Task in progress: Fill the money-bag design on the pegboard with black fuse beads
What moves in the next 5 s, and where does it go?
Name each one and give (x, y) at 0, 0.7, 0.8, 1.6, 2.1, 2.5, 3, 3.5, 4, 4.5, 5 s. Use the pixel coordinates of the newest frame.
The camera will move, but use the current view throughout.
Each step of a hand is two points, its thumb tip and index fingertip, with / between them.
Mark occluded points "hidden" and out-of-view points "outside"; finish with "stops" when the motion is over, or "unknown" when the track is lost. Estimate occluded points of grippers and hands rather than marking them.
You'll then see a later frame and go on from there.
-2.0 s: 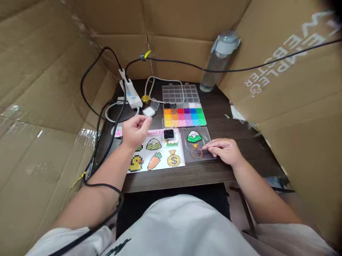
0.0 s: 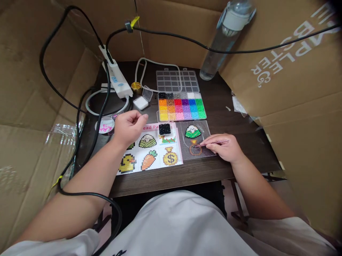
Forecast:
pink tweezers: (213, 143) (212, 143) (213, 144) (213, 142) (213, 142) (212, 141) (226, 113) (209, 109) (179, 123) (178, 126) (177, 126)
left hand: (146, 117)/(140, 126) (146, 117)/(139, 127) (146, 117)/(139, 127) (146, 117)/(140, 125) (145, 117)/(139, 126) (144, 116)/(138, 126) (155, 129)/(143, 123) (162, 141)/(151, 120) (161, 141)/(156, 116) stops
right hand: (205, 145)/(201, 145) (205, 146)/(202, 145) (205, 146)/(201, 145) (206, 144)/(203, 143) (205, 144)/(202, 144) (205, 144)/(202, 144) (223, 111)/(220, 112) (209, 106)/(202, 108) (173, 124)/(170, 126) (173, 126)/(169, 128) (172, 128)/(169, 128)

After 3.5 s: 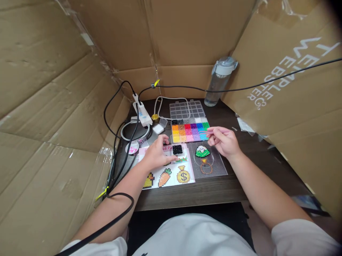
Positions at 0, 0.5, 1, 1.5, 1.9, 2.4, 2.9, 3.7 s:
pink tweezers: (214, 132) (190, 144) (189, 146) (189, 146) (189, 146) (189, 146) (189, 146) (189, 143)
right hand: (213, 130)/(208, 131) (185, 145)/(183, 147) (185, 146)/(182, 147) (185, 148)/(182, 148) (185, 147)/(183, 147) stops

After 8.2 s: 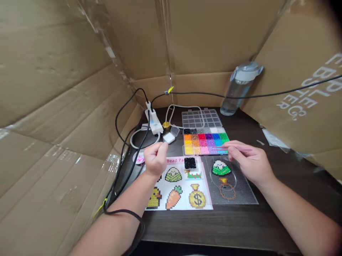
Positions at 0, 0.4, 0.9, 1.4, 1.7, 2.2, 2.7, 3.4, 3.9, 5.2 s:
pink tweezers: (234, 149) (207, 153) (225, 148) (234, 145) (230, 145) (206, 162) stops
left hand: (166, 145)/(160, 160) (166, 140)/(160, 156) (173, 146)/(161, 154) (177, 155)/(163, 155) (176, 154)/(163, 154) (177, 153)/(165, 153) (177, 154)/(167, 153) stops
right hand: (227, 148)/(223, 149) (203, 154)/(198, 154) (219, 147)/(218, 146) (227, 145)/(225, 142) (225, 148)/(224, 144) (203, 162)/(200, 162) stops

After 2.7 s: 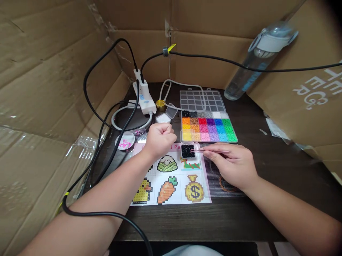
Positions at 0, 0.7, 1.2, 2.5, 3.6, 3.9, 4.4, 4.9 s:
pink tweezers: (211, 151) (210, 150) (210, 150) (209, 149) (209, 149) (209, 149) (209, 149) (221, 142)
right hand: (205, 151)/(202, 151) (204, 150)/(202, 149) (204, 150)/(202, 150) (204, 150)/(202, 149) (205, 150)/(202, 149) (204, 150)/(202, 149) (204, 151)/(202, 150) (220, 143)/(221, 140)

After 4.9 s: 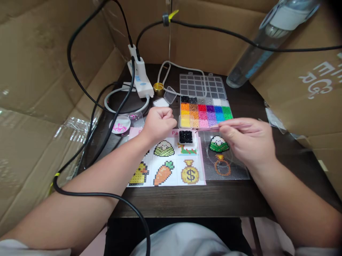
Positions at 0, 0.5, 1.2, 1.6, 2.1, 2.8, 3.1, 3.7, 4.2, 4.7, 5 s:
pink tweezers: (219, 127) (255, 162) (253, 166) (251, 168) (250, 168) (259, 166) (260, 166) (251, 161) (237, 166) (219, 127) (215, 134)
left hand: (172, 127)/(160, 123) (173, 127)/(162, 123) (173, 125)/(161, 121) (173, 125)/(162, 121) (173, 125)/(163, 122) (186, 133)/(173, 136) (221, 173)/(224, 159) (212, 154)/(215, 154) (176, 112)/(177, 122) stops
right hand: (219, 128)/(219, 125) (261, 162)/(265, 159) (251, 168)/(250, 165) (249, 168)/(249, 166) (248, 168)/(247, 165) (258, 167)/(259, 164) (274, 171)/(272, 166) (262, 166)/(257, 163) (228, 166)/(228, 157) (212, 128)/(212, 128) (209, 135)/(206, 136)

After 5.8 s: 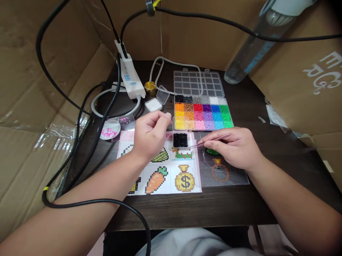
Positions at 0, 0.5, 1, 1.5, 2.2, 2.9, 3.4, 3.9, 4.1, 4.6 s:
pink tweezers: (210, 141) (210, 141) (209, 143) (211, 143) (211, 143) (211, 142) (211, 143) (210, 142) (213, 142) (261, 170)
right hand: (203, 143)/(200, 143) (202, 142)/(200, 142) (202, 145)/(200, 146) (204, 146)/(202, 147) (203, 145)/(202, 147) (204, 143)/(202, 145) (203, 144)/(201, 146) (203, 144)/(201, 147) (206, 142)/(205, 144) (266, 167)/(267, 167)

